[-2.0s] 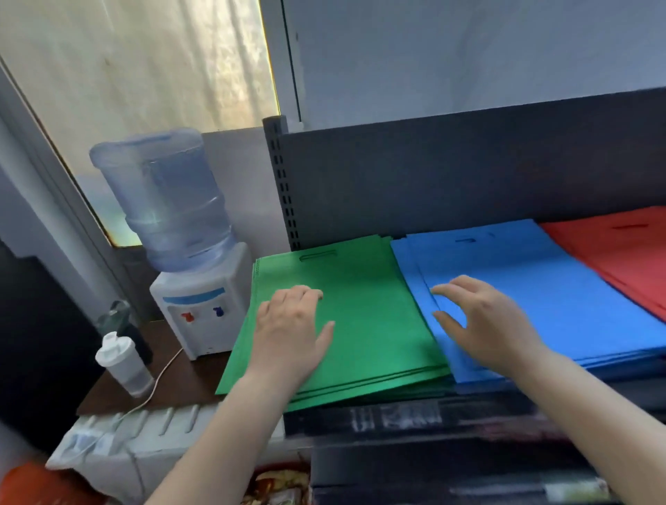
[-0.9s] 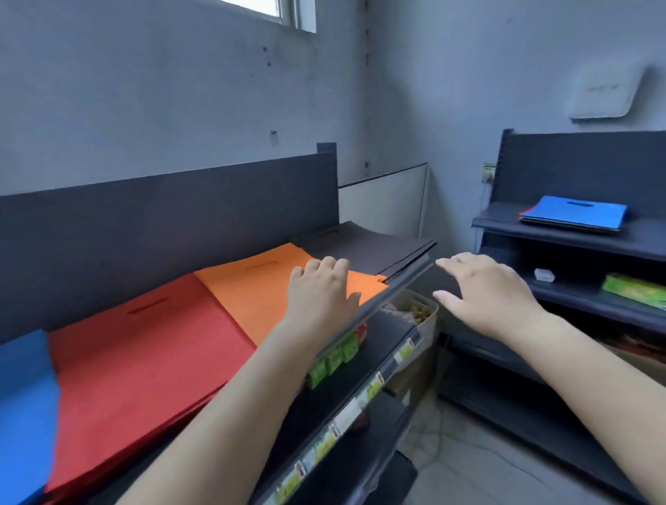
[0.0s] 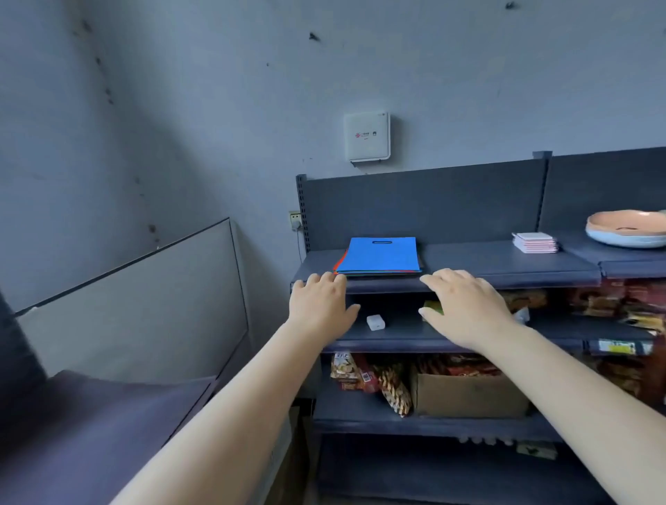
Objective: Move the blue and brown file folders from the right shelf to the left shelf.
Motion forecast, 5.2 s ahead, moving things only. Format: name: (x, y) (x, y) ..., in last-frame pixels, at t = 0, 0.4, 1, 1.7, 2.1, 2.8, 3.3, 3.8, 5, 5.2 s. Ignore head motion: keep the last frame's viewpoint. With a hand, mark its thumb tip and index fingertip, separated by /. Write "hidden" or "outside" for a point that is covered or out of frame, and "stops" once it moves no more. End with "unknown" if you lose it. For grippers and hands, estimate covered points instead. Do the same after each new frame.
blue non-woven bag folder: (381, 255) (381, 255) (381, 255) (385, 256) (401, 256) (396, 245) (388, 255) (337, 288) (152, 458) outside
brown non-woven bag folder: hidden hidden hidden (353, 239) (353, 239) (346, 262) (320, 288) (233, 325) (116, 393) (94, 406)
left hand: (359, 301)/(339, 287) (373, 267)/(359, 258) (366, 263)/(357, 258) (364, 264)/(362, 261) (361, 265)/(349, 260) (339, 262)/(338, 260) (323, 287)/(328, 280) (272, 343)/(282, 325) unknown
right hand: (416, 302)/(418, 273) (414, 265)/(415, 250) (407, 255)/(409, 245) (412, 266)/(420, 264) (433, 259)/(433, 258) (433, 255)/(422, 245) (431, 264)/(424, 255) (385, 293)/(378, 282) unknown

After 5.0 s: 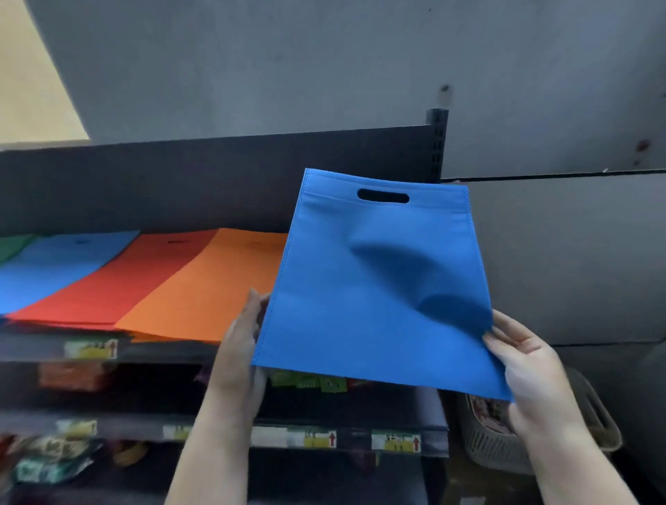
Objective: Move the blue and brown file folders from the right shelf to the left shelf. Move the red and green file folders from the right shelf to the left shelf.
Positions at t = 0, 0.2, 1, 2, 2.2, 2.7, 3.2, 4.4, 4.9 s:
blue non-woven bag folder: (371, 315) (316, 300) outside outside (21, 249) (59, 283) (45, 277) stops
brown non-woven bag folder: (456, 274) (442, 271) stops

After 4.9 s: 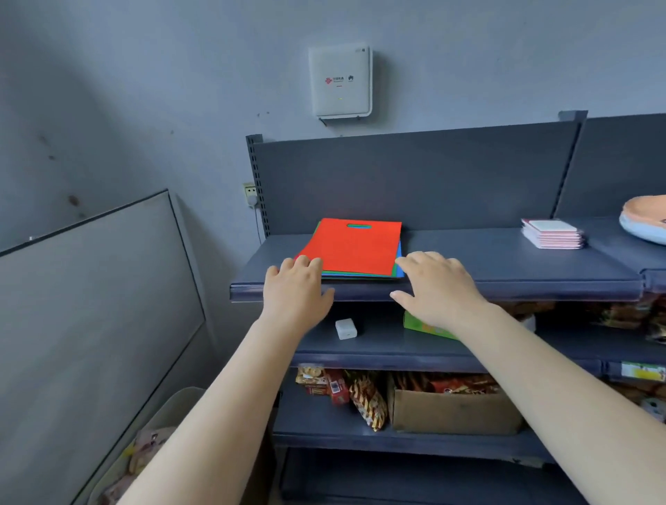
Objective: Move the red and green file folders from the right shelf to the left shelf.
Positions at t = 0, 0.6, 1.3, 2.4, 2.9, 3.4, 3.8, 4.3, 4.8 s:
red non-woven bag folder: (352, 247) (352, 247) (363, 244) (374, 234) (339, 265) (186, 349) outside hidden hidden
green non-woven bag folder: hidden (355, 278) (355, 278) (307, 232) (266, 279) outside hidden hidden hidden
left hand: (331, 282)/(317, 264) (332, 268)/(320, 263) (345, 264)/(343, 260) (283, 265)/(286, 261) (230, 344)/(238, 336) outside unknown
right hand: (389, 286)/(397, 262) (384, 263)/(392, 258) (399, 263)/(406, 261) (428, 255)/(419, 243) (413, 285)/(404, 272) (310, 348)/(300, 340) outside unknown

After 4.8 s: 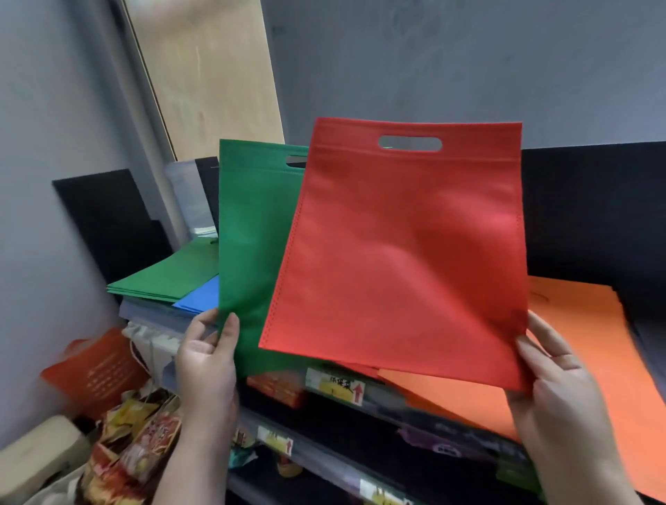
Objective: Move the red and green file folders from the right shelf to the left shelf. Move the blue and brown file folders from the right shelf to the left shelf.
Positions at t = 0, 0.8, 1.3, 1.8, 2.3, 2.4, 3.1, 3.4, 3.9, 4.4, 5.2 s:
red non-woven bag folder: (406, 250) (284, 223) (211, 216) (198, 219) (201, 225) (214, 228) (346, 304) (363, 311) (363, 311) hidden hidden
green non-woven bag folder: (255, 250) (207, 218) (185, 241) (205, 282) (212, 272) (212, 272) (212, 272) (212, 272) hidden hidden hidden
left hand: (230, 312)/(229, 306) (177, 269)/(172, 261) (123, 257)/(119, 253) (141, 265)/(140, 263) (164, 246)/(160, 242) (183, 252)/(174, 245) (298, 304)/(294, 282) (356, 291)/(358, 261) outside unknown
right hand: (511, 333)/(506, 307) (344, 274)/(340, 255) (249, 258)/(241, 244) (231, 259)/(222, 245) (253, 268)/(244, 252) (267, 270)/(259, 256) (403, 337)/(428, 311) (447, 340)/(479, 299) outside unknown

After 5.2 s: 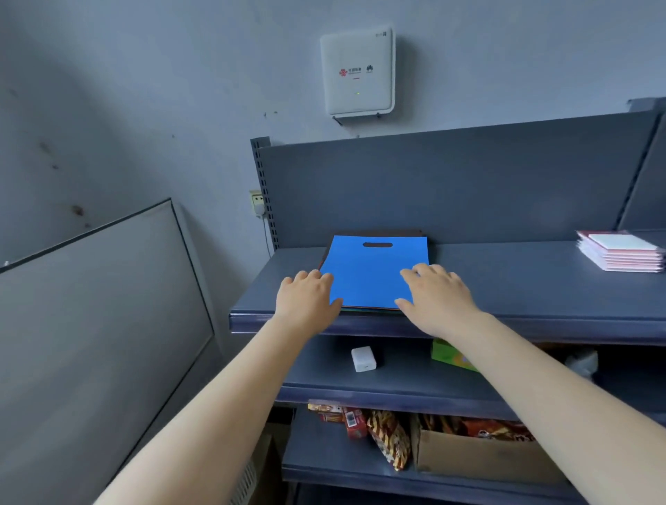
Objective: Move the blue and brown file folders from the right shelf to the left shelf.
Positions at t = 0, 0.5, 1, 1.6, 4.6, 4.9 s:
blue non-woven bag folder: (373, 271) (373, 271) (378, 254) (389, 236) hidden hidden
brown non-woven bag folder: (380, 232) (380, 232) (380, 232) (327, 279) hidden hidden
left hand: (341, 293)/(329, 275) (348, 293)/(340, 285) (355, 286)/(353, 274) (318, 279)/(306, 271) unknown
right hand: (394, 292)/(403, 270) (409, 289)/(427, 286) (430, 279)/(435, 279) (457, 267)/(449, 260) unknown

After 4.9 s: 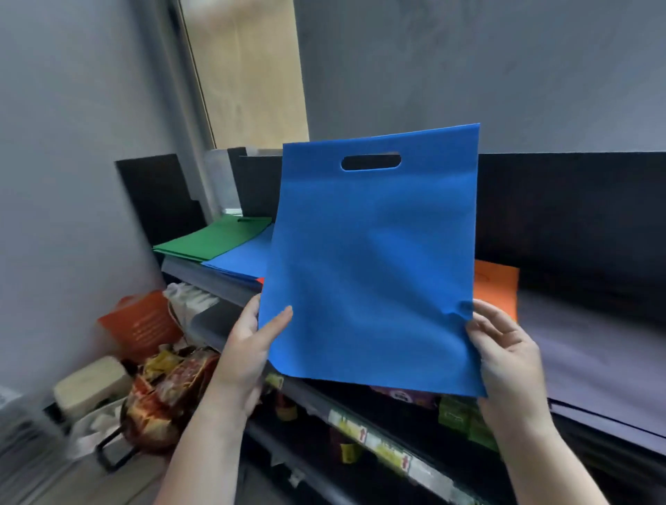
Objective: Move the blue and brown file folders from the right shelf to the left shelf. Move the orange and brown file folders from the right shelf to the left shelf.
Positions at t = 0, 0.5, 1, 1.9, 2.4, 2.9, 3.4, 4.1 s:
blue non-woven bag folder: (375, 260) (168, 273) (194, 220) (239, 233) (232, 240) (232, 240) (232, 240) hidden
left hand: (291, 308)/(293, 284) (127, 317)/(119, 295) (166, 250)/(156, 231) (230, 254)/(234, 243) (235, 253)/(237, 238) (294, 238)/(299, 226) (461, 319)/(476, 292) unknown
right hand: (464, 319)/(457, 303) (277, 312)/(259, 298) (266, 263)/(254, 246) (292, 267)/(297, 255) (293, 269)/(299, 258) (315, 241)/(329, 225) (510, 375)/(567, 351) unknown

